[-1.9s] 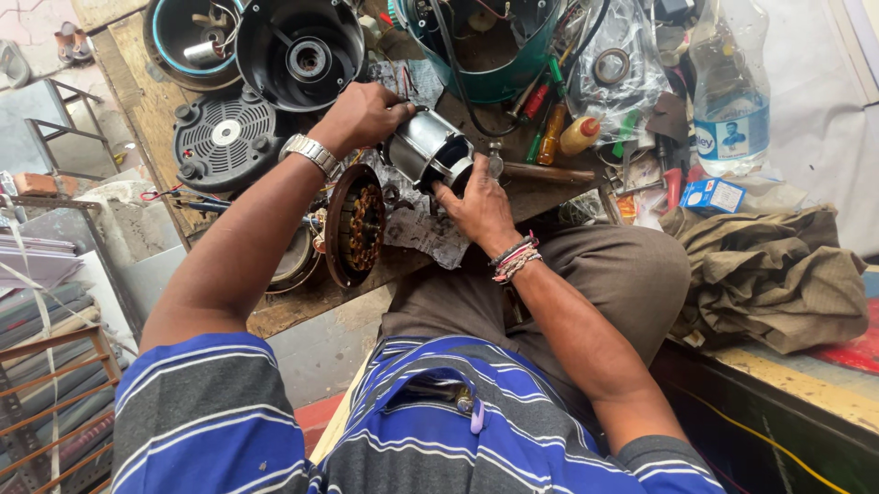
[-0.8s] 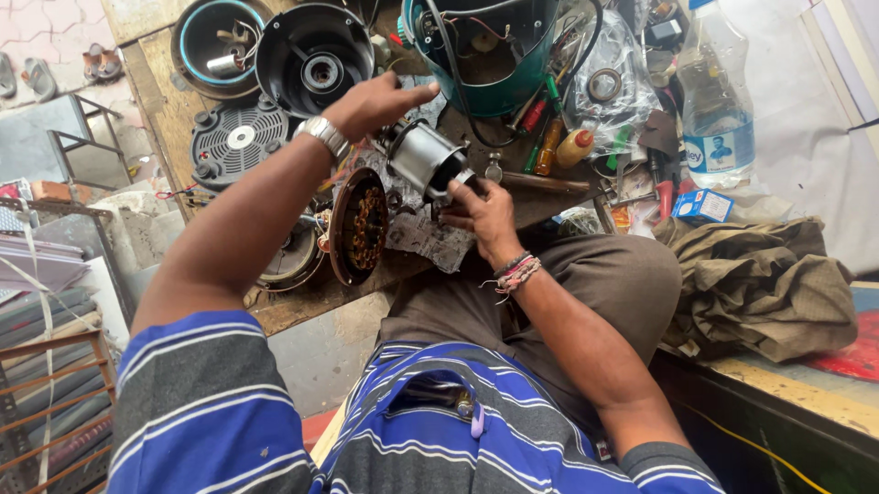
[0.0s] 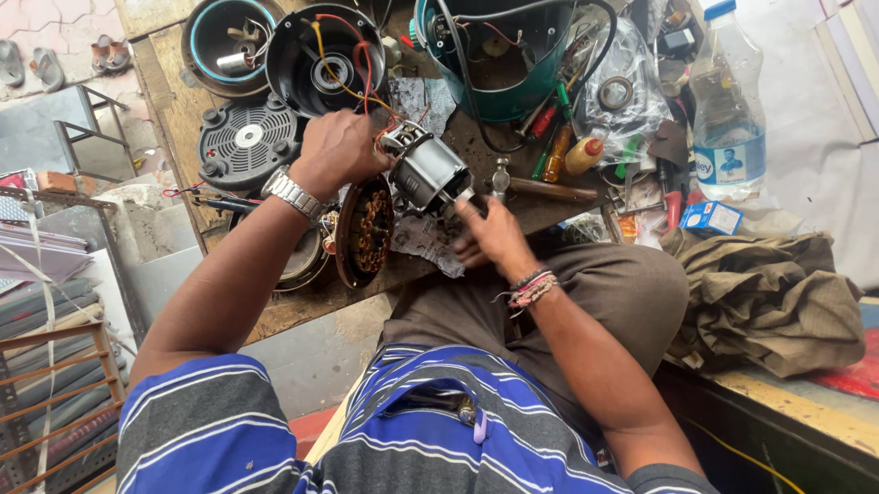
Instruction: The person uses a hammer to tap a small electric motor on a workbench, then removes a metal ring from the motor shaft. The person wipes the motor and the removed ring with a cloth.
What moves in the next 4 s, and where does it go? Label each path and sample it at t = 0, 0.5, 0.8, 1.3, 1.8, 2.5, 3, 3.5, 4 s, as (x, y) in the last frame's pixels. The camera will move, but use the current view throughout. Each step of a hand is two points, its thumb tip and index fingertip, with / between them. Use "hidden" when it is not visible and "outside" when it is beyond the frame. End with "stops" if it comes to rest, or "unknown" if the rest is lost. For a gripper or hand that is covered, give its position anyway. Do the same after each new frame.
small electric motor with wires: (423, 165) (439, 149) (449, 143) (464, 137) stops
silver metal motor housing: (433, 174) (445, 161) (456, 153) (471, 148) stops
ball-peen hammer with wooden handle: (536, 188) (519, 183) (517, 177) (527, 113) (498, 73) (487, 99) (500, 75) (490, 108) (490, 81)
left hand: (385, 162)/(358, 146) (420, 185)/(415, 107) (432, 199)/(424, 99) (468, 187)/(436, 104) (470, 186)/(435, 106) (464, 178)/(432, 100) (460, 185)/(436, 99) stops
right hand: (466, 202)/(485, 198) (535, 186)/(528, 177) (532, 181)/(533, 171) (547, 130)/(537, 108) (518, 93)/(506, 64) (517, 117)/(501, 95) (513, 87)/(507, 66) (516, 125)/(506, 103) (509, 101)/(508, 78)

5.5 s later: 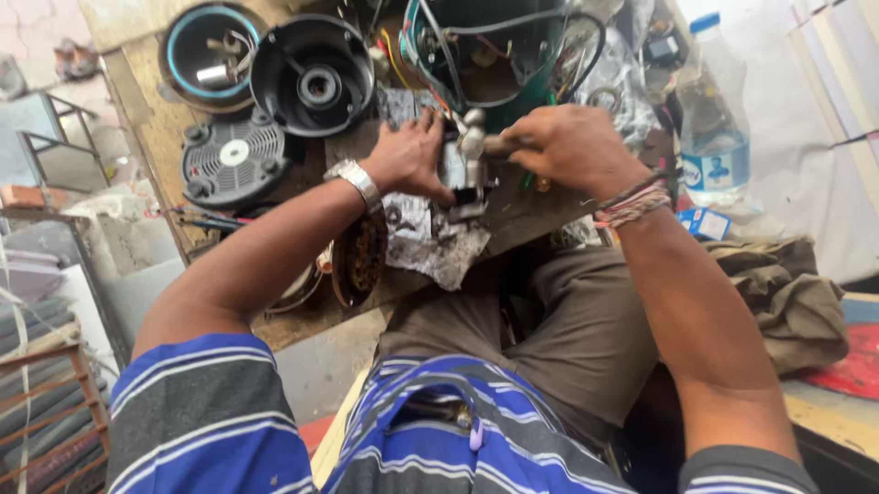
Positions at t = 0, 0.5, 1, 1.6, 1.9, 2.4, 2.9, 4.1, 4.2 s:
small electric motor with wires: (459, 162) (447, 173) (442, 178) (442, 170) (446, 172) (428, 174) (431, 176) (442, 179) (436, 186)
silver metal motor housing: (463, 176) (453, 186) (448, 190) (448, 181) (453, 182) (437, 185) (437, 184) (443, 191) (437, 197)
ball-peen hammer with wooden handle: (494, 144) (533, 207) (549, 204) (549, 204) (549, 204) (549, 204) (522, 188) (524, 131) (499, 206)
left hand: (451, 199)/(435, 107) (437, 190)/(410, 140) (448, 154)/(404, 136) (444, 143)/(416, 128) (441, 143)/(414, 154) (445, 174)/(410, 101) (431, 218)/(415, 115) (423, 222)/(442, 125) (424, 226)/(440, 127)
right hand: (518, 160)/(513, 138) (542, 216)/(542, 197) (453, 233)/(482, 201) (451, 212)/(477, 199) (456, 207)/(480, 196) (443, 227)/(469, 185) (529, 200)/(532, 184) (532, 159)/(533, 125) (516, 209)/(501, 185)

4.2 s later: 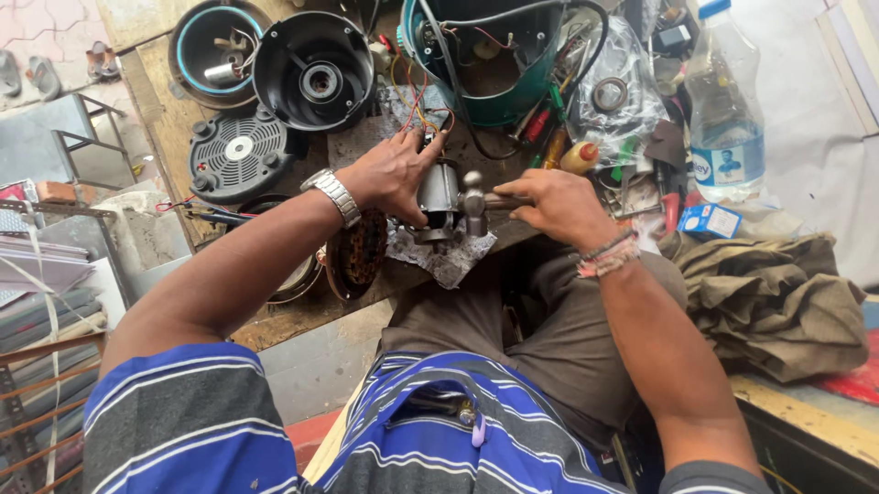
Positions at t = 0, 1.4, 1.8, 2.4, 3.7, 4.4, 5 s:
small electric motor with wires: (437, 182) (448, 147) (444, 148) (436, 160) (449, 159) (451, 164) (460, 162)
silver metal motor housing: (438, 193) (457, 157) (454, 156) (446, 168) (455, 171) (456, 176) (463, 173)
ball-peen hammer with wooden handle: (499, 203) (522, 186) (558, 205) (558, 205) (513, 189) (484, 143) (486, 110)
left hand: (425, 223)/(440, 122) (450, 172)/(408, 129) (446, 173)/(416, 135) (407, 197)/(432, 116) (440, 199)/(422, 109) (444, 203)/(435, 107) (445, 207)/(444, 122)
right hand: (518, 205)/(502, 180) (534, 196)/(532, 176) (460, 198)/(487, 139) (459, 208)/(482, 148) (527, 201)/(535, 181) (501, 154)/(490, 125) (496, 148)/(489, 122)

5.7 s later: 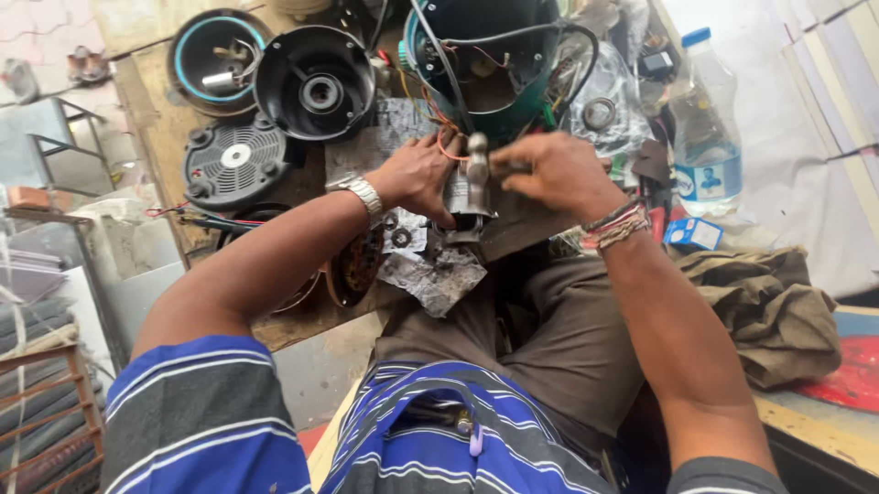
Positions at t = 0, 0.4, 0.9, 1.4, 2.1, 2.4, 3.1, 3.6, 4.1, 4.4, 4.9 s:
small electric motor with wires: (464, 187) (470, 172) (464, 157) (472, 164) (462, 167) (457, 171) (435, 166) stops
silver metal motor housing: (468, 198) (472, 184) (469, 168) (477, 175) (470, 180) (465, 179) (444, 172) (453, 181) (619, 136) (562, 168) (557, 181)
ball-peen hammer with wooden handle: (497, 166) (535, 157) (536, 198) (553, 211) stops
crumpled grease-stained paper: (434, 279) (434, 279) (434, 279) (444, 257) (465, 241) stops
left hand: (453, 221)/(461, 122) (451, 214)/(457, 124) (457, 196)/(438, 124) (467, 188)/(434, 153) (446, 206)/(453, 108) (414, 206)/(461, 119) (404, 208)/(433, 133) stops
right hand: (511, 173)/(502, 145) (537, 187)/(537, 158) (515, 218)/(518, 212) (469, 275)/(465, 270) (475, 228)/(502, 182) (490, 218)/(495, 166) (440, 207)/(479, 159) (459, 214)/(491, 167) (668, 130)/(668, 109) (608, 146)/(561, 138) (592, 148)/(546, 142)

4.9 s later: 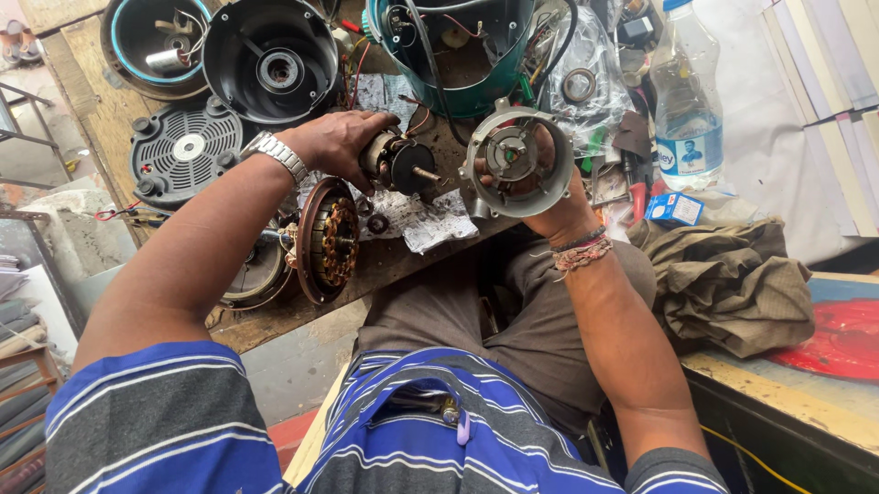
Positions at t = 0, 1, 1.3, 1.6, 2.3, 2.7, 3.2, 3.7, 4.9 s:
small electric motor with wires: (398, 162) (398, 159) (398, 160) (393, 164) (396, 162) (398, 167) (413, 183) (419, 190) (393, 137)
silver metal motor housing: (518, 162) (614, 89) (581, 89) stops
left hand: (368, 197)/(395, 120) (364, 193)/(391, 117) (366, 194)/(392, 113) (365, 198)/(393, 114) (366, 198)/(394, 114) (366, 187)/(392, 105) (366, 156)/(363, 147) (383, 155)/(365, 156) (378, 106)/(350, 91)
right hand: (550, 126)/(503, 123) (586, 126)/(650, 48) (507, 154)/(537, 96) (407, 206)/(420, 133) (405, 198)/(422, 136) (401, 204)/(438, 156) (429, 225)/(460, 177) (430, 231)/(464, 180) (398, 173)/(431, 120)

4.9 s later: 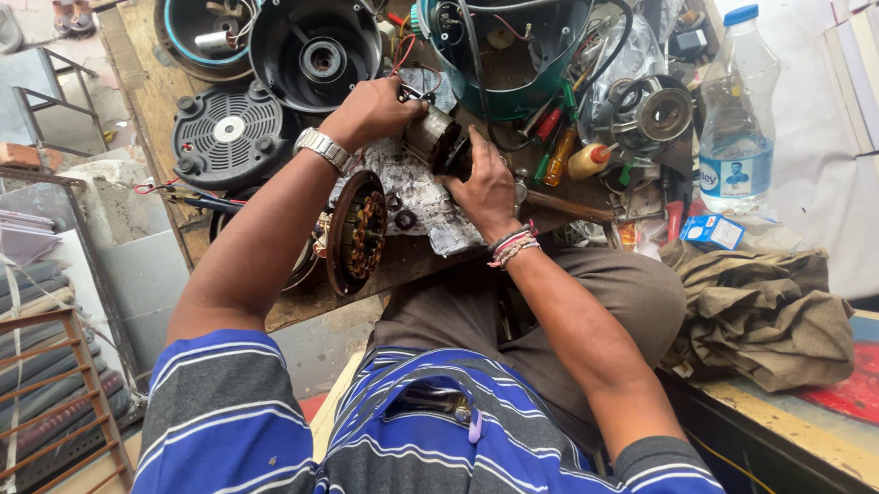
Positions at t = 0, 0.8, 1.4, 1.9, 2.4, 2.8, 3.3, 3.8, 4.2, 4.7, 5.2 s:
small electric motor with wires: (435, 137) (428, 133) (439, 128) (359, 142) (394, 111) (425, 116) (420, 114) (415, 124) (414, 125) (412, 133) (420, 135)
khaki wiping cloth: (764, 321) (764, 321) (764, 321) (764, 321) (724, 326) (636, 319) (597, 252) (542, 214) (536, 211) (538, 217) (539, 221)
left hand: (425, 105)/(397, 88) (420, 102)/(390, 70) (454, 157)/(399, 62) (384, 171)/(313, 96) (412, 149)/(370, 61) (436, 150)/(396, 55) (431, 147)/(386, 68) (429, 157)/(387, 70) (424, 151)/(383, 71) (419, 173)/(378, 65) (429, 179)/(400, 71)
right hand: (438, 173)/(477, 124) (435, 188)/(482, 137) (450, 187)/(476, 140) (504, 203)/(529, 207) (755, 338)/(779, 355) (576, 337)/(596, 295) (494, 220)/(512, 178) (447, 156)/(456, 150) (433, 170)/(441, 166) (434, 189)/(444, 164) (436, 191)/(450, 166)

